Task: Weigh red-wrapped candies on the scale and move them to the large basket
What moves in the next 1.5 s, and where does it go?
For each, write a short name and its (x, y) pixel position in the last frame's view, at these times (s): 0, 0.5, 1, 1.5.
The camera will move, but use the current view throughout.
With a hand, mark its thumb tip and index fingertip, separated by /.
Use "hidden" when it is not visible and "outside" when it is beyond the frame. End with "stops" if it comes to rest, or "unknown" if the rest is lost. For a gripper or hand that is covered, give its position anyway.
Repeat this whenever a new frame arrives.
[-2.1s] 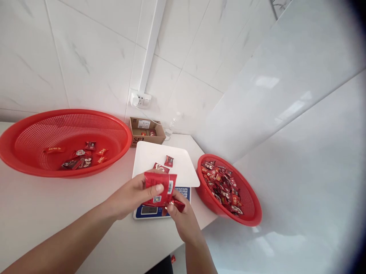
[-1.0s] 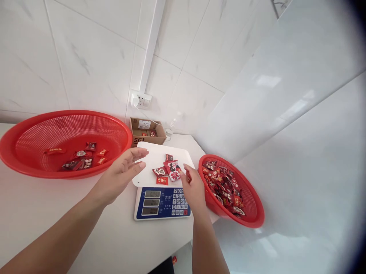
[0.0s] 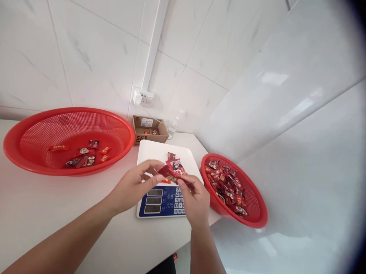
long red candy with gold lettering: (166, 172) (165, 159) stops
left hand: (163, 175)/(165, 169) (137, 150)/(140, 146) (125, 145)/(128, 141) (127, 148)/(131, 143)
right hand: (180, 180)/(178, 178) (184, 173)/(178, 165) (206, 199)/(203, 196) (202, 199)/(196, 196)

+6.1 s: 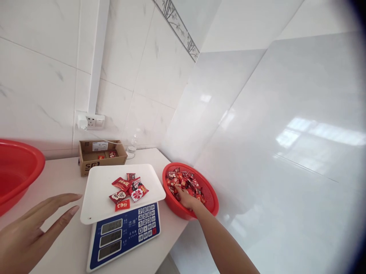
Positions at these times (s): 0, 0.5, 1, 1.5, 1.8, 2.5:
dark red candy with white label: hidden hidden (171, 196) (98, 242) (97, 235) (97, 230)
right hand: (176, 203)/(176, 187) (188, 188)/(187, 180) (171, 179)/(173, 173) (105, 222)/(105, 199) (114, 222)/(116, 193) unknown

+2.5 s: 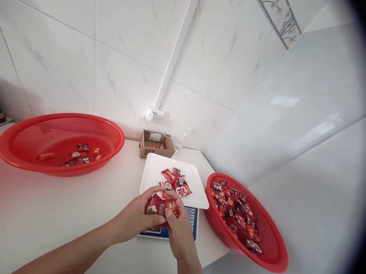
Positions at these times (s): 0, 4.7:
dark red candy with white label: (154, 207) (245, 227)
left hand: (167, 215)/(164, 191) (123, 193)/(130, 177)

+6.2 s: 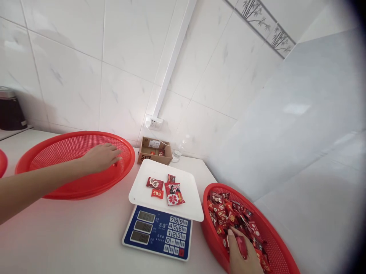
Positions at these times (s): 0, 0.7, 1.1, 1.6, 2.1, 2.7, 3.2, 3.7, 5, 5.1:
large red packet with flower print: (174, 194) (174, 194) (174, 194) (174, 194) (174, 194) (174, 194) (174, 194) (176, 194) (95, 172) (95, 172)
dark red candy with white label: (155, 183) (143, 168) (109, 170) stops
small dark red candy: (171, 179) (171, 179) (171, 179) (171, 179) (171, 179) (165, 171) (114, 157) (93, 172) hidden hidden
long red candy with gold lettering: (121, 163) (103, 165) stops
left hand: (121, 159)/(121, 158) (144, 172)/(145, 171) (144, 182)/(147, 179) (143, 183)/(154, 184) (143, 171)/(148, 172) (166, 176)/(166, 172) (118, 158)/(119, 158) (177, 212)/(183, 200) (109, 156)/(106, 153) (114, 161)/(113, 152)

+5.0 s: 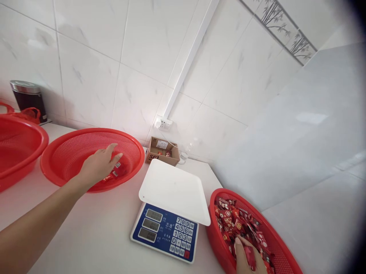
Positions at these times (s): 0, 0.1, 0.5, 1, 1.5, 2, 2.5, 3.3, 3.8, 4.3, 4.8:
dark red candy with white label: (250, 255) (250, 256) (176, 217) (163, 186) (166, 175) stops
left hand: (124, 153)/(120, 150) (128, 158)/(126, 150) (174, 223)/(180, 209) (156, 176)/(156, 174) (146, 161)/(147, 161) (146, 164)/(147, 163) (146, 165)/(149, 163) (147, 168)/(150, 165) (148, 170)/(151, 168) (149, 170)/(151, 169) (150, 171)/(153, 171)

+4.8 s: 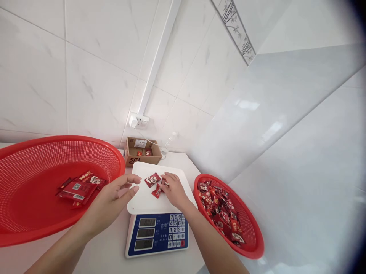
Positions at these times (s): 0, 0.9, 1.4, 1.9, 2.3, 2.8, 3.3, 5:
red candy with round white emblem: hidden hidden (221, 214) (218, 193) (163, 197) (158, 195) stops
square red candy with round emblem: hidden hidden hidden hidden (175, 207) (176, 197) stops
left hand: (139, 186)/(141, 182) (121, 170)/(127, 166) unknown
right hand: (161, 186)/(158, 177) (211, 210)/(211, 197) (220, 212)/(217, 211) (218, 192)/(215, 189) (166, 191)/(165, 187) (182, 189)/(179, 184) (221, 221)/(219, 221) unknown

